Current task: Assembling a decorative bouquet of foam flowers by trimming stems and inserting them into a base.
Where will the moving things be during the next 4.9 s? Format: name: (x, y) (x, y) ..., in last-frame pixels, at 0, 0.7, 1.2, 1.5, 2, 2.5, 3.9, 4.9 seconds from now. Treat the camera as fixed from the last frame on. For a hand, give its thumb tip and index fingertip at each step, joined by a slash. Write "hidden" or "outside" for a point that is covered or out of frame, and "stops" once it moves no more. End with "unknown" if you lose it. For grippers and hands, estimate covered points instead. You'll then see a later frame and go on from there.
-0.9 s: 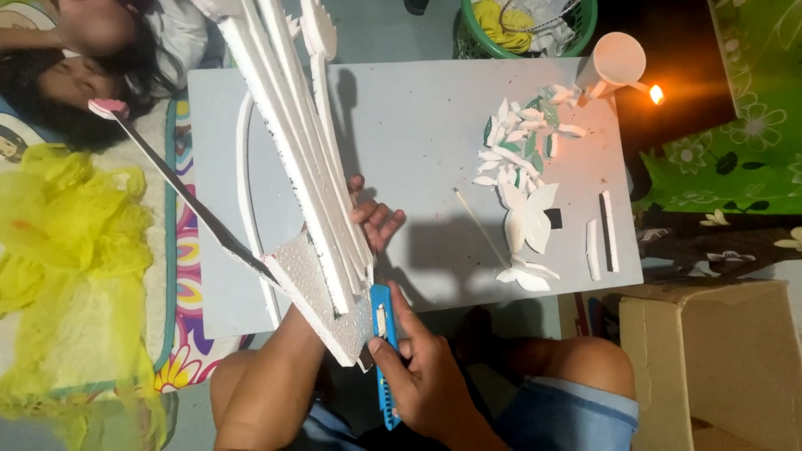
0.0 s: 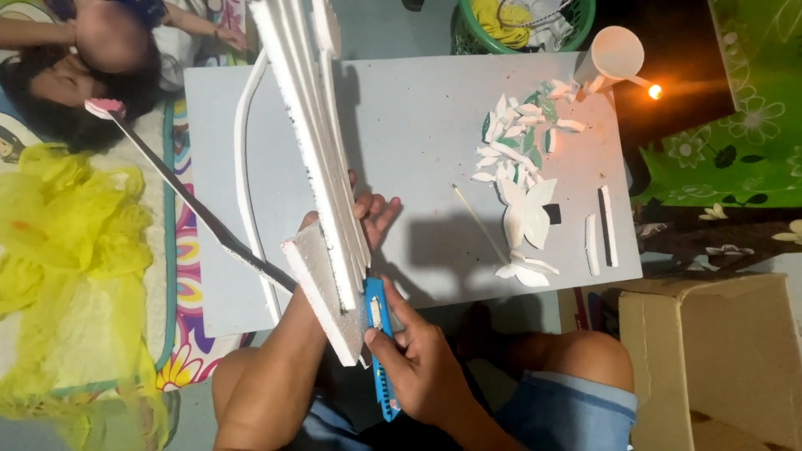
pink foam flower bouquet in red pot: (331, 273) (336, 277) (322, 272) (333, 254) (381, 225) (405, 229) (408, 236) (414, 240)
blue utility knife: (380, 338) (380, 358) (400, 364) (418, 321) (738, 328) hidden hidden hidden
long white foam stem: hidden hidden (371, 302) (384, 315) (707, 307) hidden hidden hidden
left hand: (329, 212)/(346, 176) (327, 223)/(358, 183) (321, 227)/(351, 179) (316, 220)/(351, 178) (348, 208)/(361, 169) (387, 217)/(370, 177) (387, 224)/(380, 196) (390, 236)/(383, 201)
right hand: (375, 339)/(384, 281) (374, 371)/(381, 310) (400, 400)/(405, 333) (414, 350)/(409, 339) (668, 313)/(709, 306) unknown

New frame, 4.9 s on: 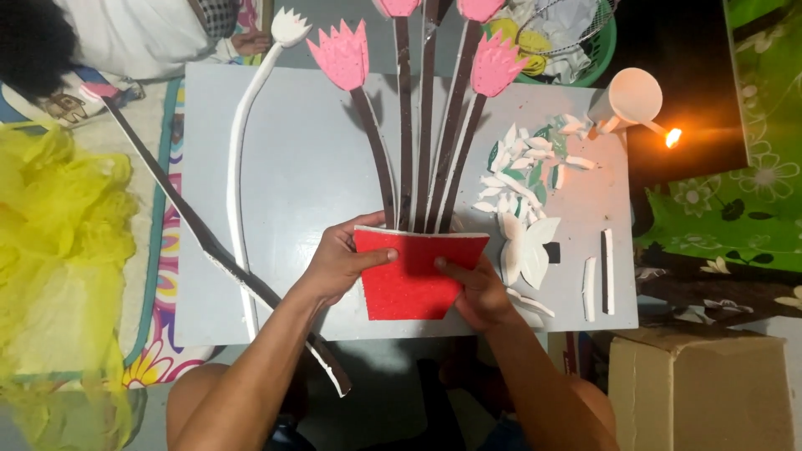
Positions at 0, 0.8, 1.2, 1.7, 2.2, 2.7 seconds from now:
pink foam flower bouquet in red pot: (416, 263) (418, 262) (415, 257) (396, 240) (407, 238) (408, 241)
left hand: (392, 258)/(388, 219) (392, 253)/(386, 216) (397, 257)/(389, 218) (371, 237)/(362, 207) (388, 243)/(369, 201) (388, 252)/(370, 209)
right hand: (443, 264)/(440, 238) (447, 267)/(443, 237) (447, 259)/(445, 233) (627, 243)/(628, 242) (491, 263)/(490, 265) (485, 261)/(488, 247)

